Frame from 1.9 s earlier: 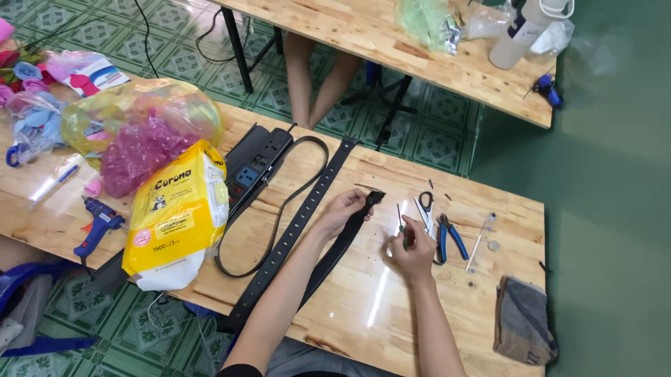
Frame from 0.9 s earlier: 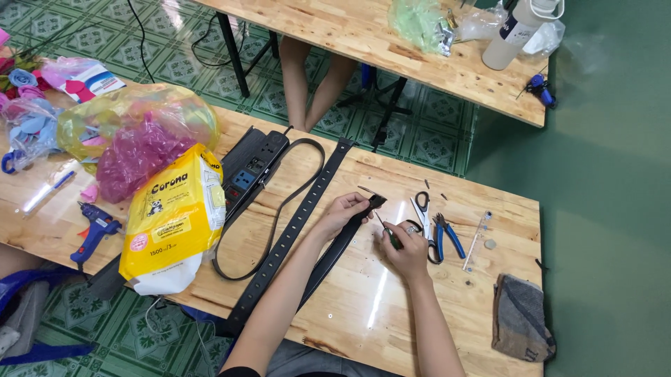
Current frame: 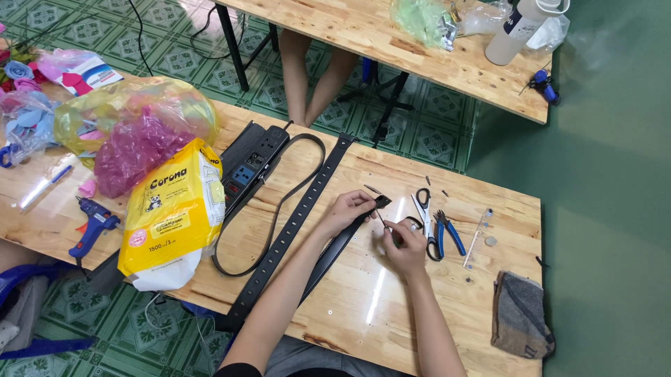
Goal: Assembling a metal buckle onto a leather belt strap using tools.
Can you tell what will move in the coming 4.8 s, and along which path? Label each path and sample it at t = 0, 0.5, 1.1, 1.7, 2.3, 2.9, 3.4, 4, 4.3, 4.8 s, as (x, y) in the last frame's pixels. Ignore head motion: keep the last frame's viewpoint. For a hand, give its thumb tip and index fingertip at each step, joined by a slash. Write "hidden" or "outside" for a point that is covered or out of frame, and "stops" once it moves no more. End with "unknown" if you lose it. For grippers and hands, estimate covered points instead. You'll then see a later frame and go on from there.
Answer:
right hand: (386, 229)/(383, 224) (387, 226)/(386, 218) (384, 225)/(383, 218) (385, 219)/(376, 208) (377, 229)/(382, 208) (382, 228)/(382, 213) (382, 226)/(381, 212) (386, 227)/(382, 214) (387, 229)/(382, 215) (389, 224)/(397, 212)

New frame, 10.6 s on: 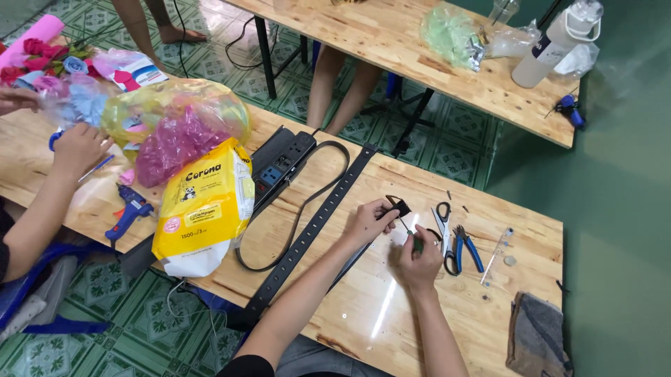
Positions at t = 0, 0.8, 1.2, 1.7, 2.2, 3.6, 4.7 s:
left hand: (396, 213)/(395, 212) (392, 212)/(393, 210) (396, 212)/(393, 209) (403, 226)/(404, 221) (403, 225)/(406, 227) (403, 223)/(406, 227) (397, 217)/(400, 219)

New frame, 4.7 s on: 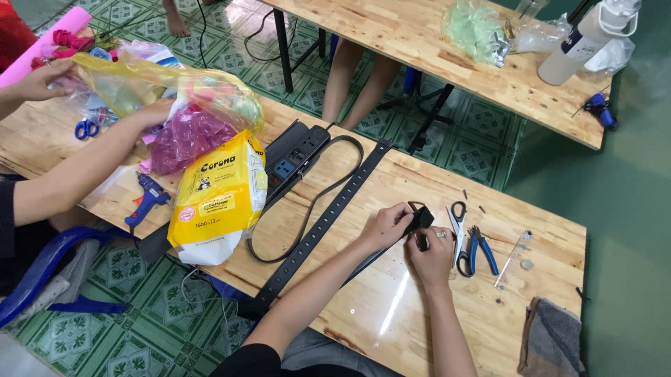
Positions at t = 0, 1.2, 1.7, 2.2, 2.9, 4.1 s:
right hand: (414, 235)/(418, 234) (413, 233)/(416, 233) (424, 234)/(424, 233) (426, 232)/(424, 229) (428, 235)/(423, 228) (465, 234)/(467, 223)

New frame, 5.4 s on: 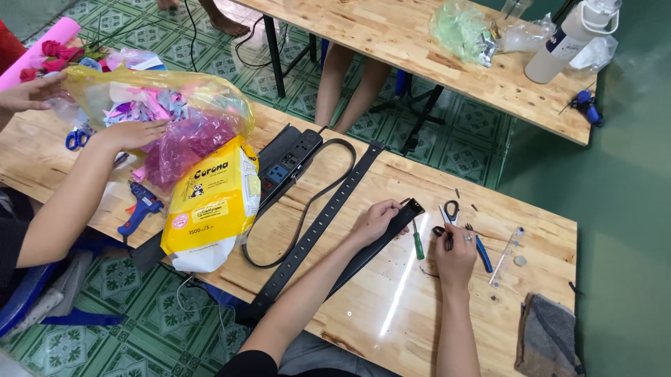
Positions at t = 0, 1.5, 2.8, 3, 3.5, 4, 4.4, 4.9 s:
dark metal buckle frame: (441, 234) (438, 233) (423, 225) (423, 225) (417, 226) (420, 225) (421, 223) (427, 223)
left hand: (404, 214)/(412, 217) (407, 217)/(410, 217) (415, 237)/(418, 216) (416, 240)/(416, 217) (412, 228)/(405, 223) (404, 223)/(415, 219) (404, 224)/(413, 215) (414, 220)/(417, 217)
right hand: (448, 234)/(445, 226) (436, 232)/(435, 225) (431, 231)/(426, 223) (433, 231)/(425, 223) (423, 232)/(420, 223) (422, 233)/(424, 224) (420, 231)/(425, 223) (425, 230)/(431, 222)

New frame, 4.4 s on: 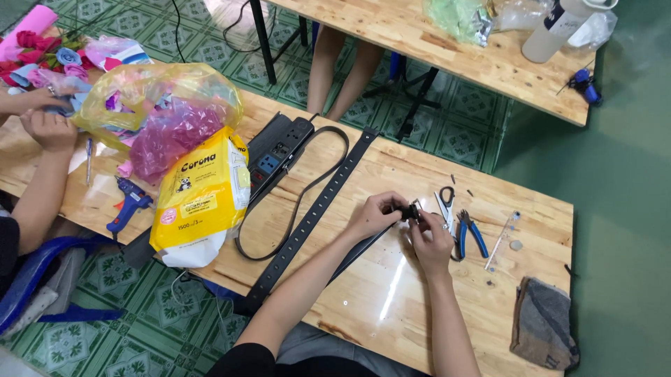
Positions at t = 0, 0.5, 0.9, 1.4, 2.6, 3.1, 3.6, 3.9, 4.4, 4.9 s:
black leather belt strap with clamp end: (361, 247) (362, 247) (363, 247) (415, 222) (395, 216) (390, 216) (394, 217) (395, 216) (362, 249) (361, 250)
dark metal buckle frame: (416, 212) (422, 212) (426, 213) (431, 215) (424, 213) (428, 213) (429, 214) (426, 212) (423, 215) (418, 214)
left hand: (399, 213)/(408, 204) (409, 209)/(412, 206) (412, 214)/(414, 206) (416, 223)/(421, 223) (409, 213)/(412, 211) (412, 209)/(412, 210) (412, 215)/(412, 214) (411, 216)/(412, 215) (404, 214)/(408, 208) (405, 217)/(411, 210)
right hand: (415, 220)/(420, 211) (420, 219)/(426, 211) (422, 218)/(429, 210) (432, 222)/(434, 215) (427, 219)/(424, 216) (429, 219)/(428, 216) (432, 220)/(429, 218) (427, 224)/(428, 224) (421, 226)/(422, 225) (420, 226)/(419, 225)

